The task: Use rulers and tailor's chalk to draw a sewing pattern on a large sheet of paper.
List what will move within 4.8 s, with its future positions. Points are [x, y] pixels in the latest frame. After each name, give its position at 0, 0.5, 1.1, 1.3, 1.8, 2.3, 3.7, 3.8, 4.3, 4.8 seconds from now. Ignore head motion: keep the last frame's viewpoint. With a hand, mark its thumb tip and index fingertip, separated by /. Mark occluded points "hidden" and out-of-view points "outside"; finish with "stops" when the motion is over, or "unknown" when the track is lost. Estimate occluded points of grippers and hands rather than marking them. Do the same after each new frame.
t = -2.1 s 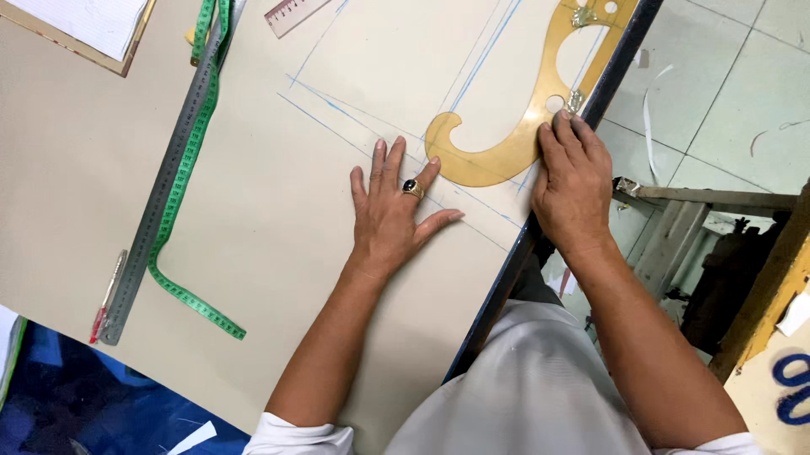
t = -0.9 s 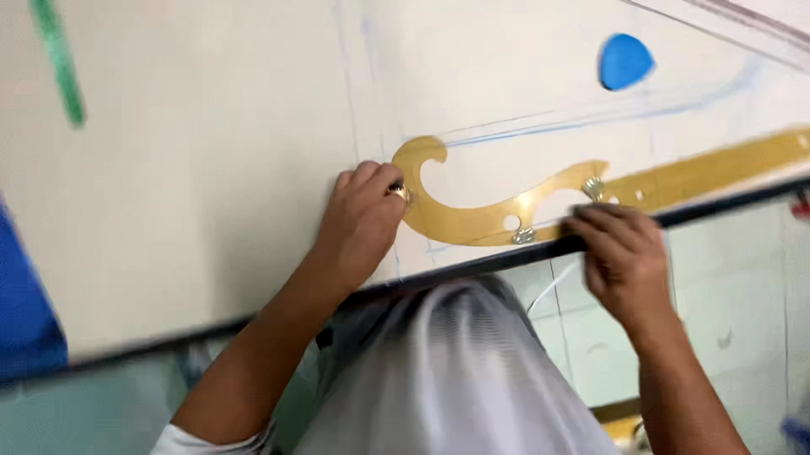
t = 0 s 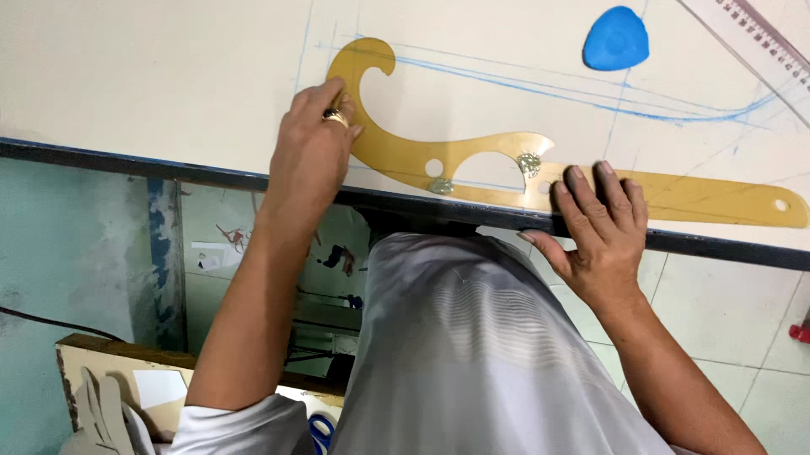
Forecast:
yellow French curve ruler: [532, 174] [532, 171] [546, 167] [549, 175] [541, 179] [538, 188] [570, 177] [572, 177] [545, 183] [530, 186]
blue tailor's chalk: [616, 39] [616, 39] [631, 29] [589, 75] [337, 164] [334, 169] [335, 146] [342, 153] [383, 192] [433, 210]
left hand: [354, 121]/[350, 101] [358, 130]/[345, 108] [336, 103]/[325, 110] [342, 104]/[347, 100] [348, 107]/[345, 90] [348, 117]/[355, 95] [363, 124]/[371, 99] [364, 123]/[371, 100] [337, 93]/[355, 86] [317, 98]/[340, 86]
right hand: [522, 230]/[555, 188] [525, 233]/[557, 191] [597, 55]/[659, 18] [564, 92]/[616, 73] [337, 166]/[338, 153] [332, 170]/[338, 159] [338, 150]/[341, 141] [344, 156]/[348, 147] [396, 198]/[392, 188] [450, 209]/[447, 205]

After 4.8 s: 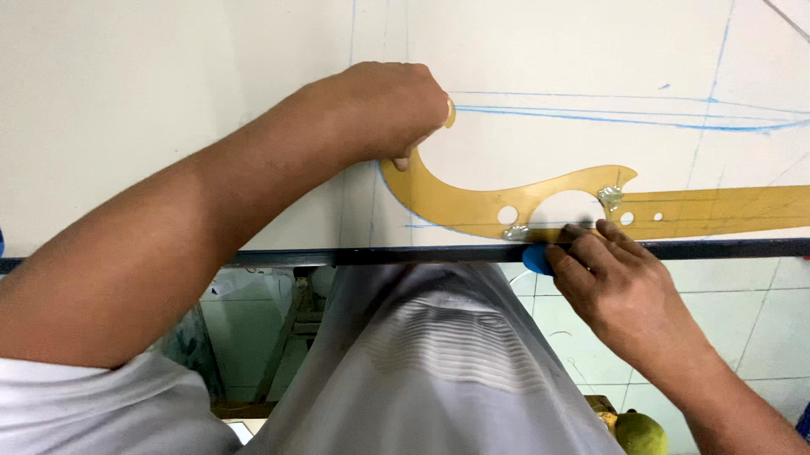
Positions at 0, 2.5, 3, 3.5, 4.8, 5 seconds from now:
yellow French curve ruler: [613, 202] [688, 67] stops
blue tailor's chalk: [538, 259] hidden hidden outside [306, 123] [303, 120]
clear plastic ruler with red markings: [792, 16] hidden hidden [323, 85] [310, 190] [311, 190]
left hand: [377, 149]/[403, 133] [211, 186]/[219, 170] [344, 157]/[318, 112] [322, 184]/[249, 159] [331, 170]/[321, 174] [325, 176]/[318, 176]

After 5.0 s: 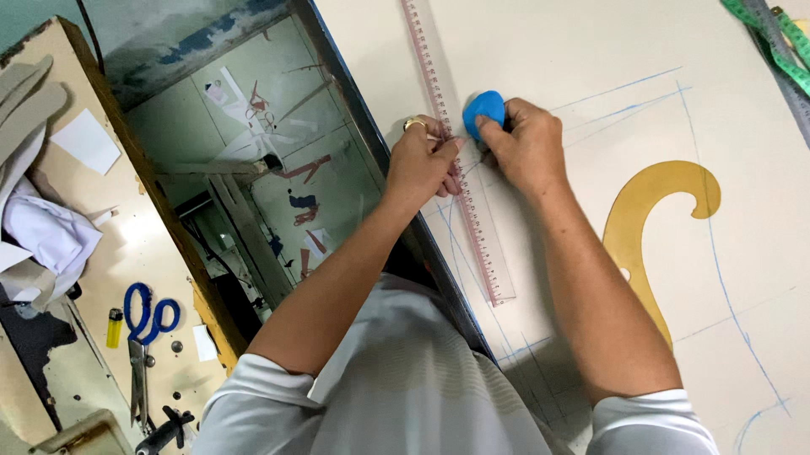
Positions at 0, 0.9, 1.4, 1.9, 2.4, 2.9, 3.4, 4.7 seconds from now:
blue tailor's chalk: [483, 112] [578, 185] [558, 330] [589, 302] [629, 310] [741, 357] [645, 317] [556, 205]
clear plastic ruler with red markings: [449, 135] [449, 134] [308, 137] [417, 85] [457, 46] outside [477, 220] [506, 142]
left hand: [455, 142]/[447, 139] [450, 139]/[440, 136] [305, 164]/[306, 170] [414, 99]/[415, 100] [446, 54]/[449, 56] outside [474, 208]/[481, 204] [508, 137]/[481, 124]
right hand: [484, 121]/[490, 134] [576, 201]/[590, 221] [561, 334]/[555, 328] [584, 303]/[579, 299] [625, 306]/[623, 310] [730, 349]/[720, 361] [638, 321]/[654, 312] [551, 207]/[567, 221]

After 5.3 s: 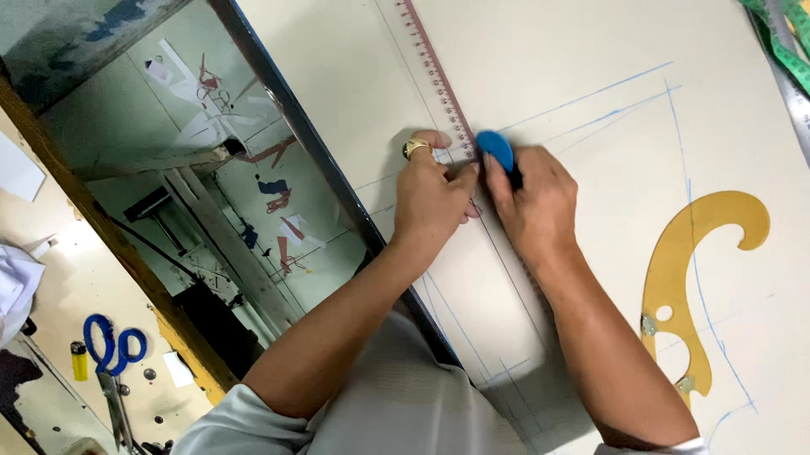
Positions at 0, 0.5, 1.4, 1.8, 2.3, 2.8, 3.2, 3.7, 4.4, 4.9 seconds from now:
blue tailor's chalk: [495, 150] [549, 190] [517, 173] [671, 81] [613, 386] [613, 380] [615, 372] [618, 377] [726, 411] [721, 117]
clear plastic ruler with red markings: [475, 171] [473, 175] [474, 150] [447, 162] [236, 215] [362, 179] [457, 141] [465, 156] [626, 107] [649, 79]
left hand: [473, 166]/[448, 148] [479, 170]/[449, 150] [481, 142]/[450, 122] [443, 158]/[416, 136] [193, 199]/[185, 176] [356, 159]/[366, 177] [471, 112]/[461, 129] [484, 132]/[478, 141] [620, 68]/[592, 61] [658, 28]/[626, 18]
right hand: [490, 156]/[509, 170] [542, 200]/[556, 216] [512, 178]/[529, 193] [647, 98]/[650, 122] [611, 386]/[609, 385] [608, 382]/[611, 375] [611, 368]/[620, 369] [616, 378]/[610, 382] [720, 409]/[732, 403] [715, 124]/[719, 130]

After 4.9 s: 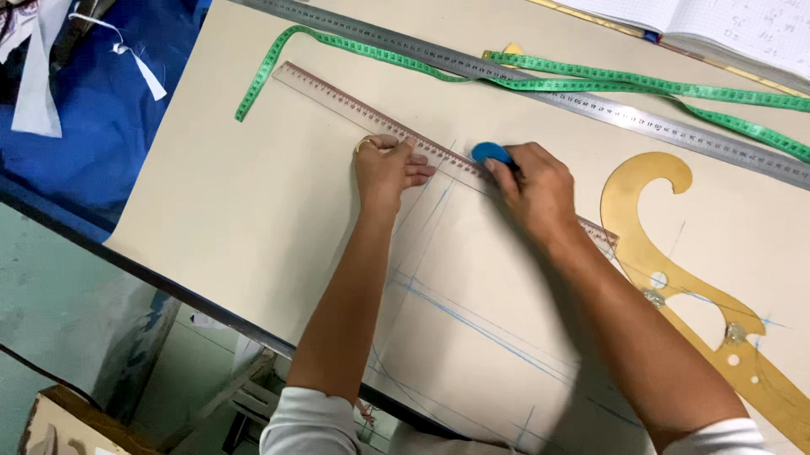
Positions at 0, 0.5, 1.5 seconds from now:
blue tailor's chalk: [491, 155] [466, 144] outside
clear plastic ruler with red markings: [439, 159] [438, 155] [324, 348]
left hand: [412, 138]/[398, 140] [411, 136]/[396, 138] [308, 336]/[305, 326]
right hand: [490, 163]/[499, 161] [465, 150]/[470, 145] outside

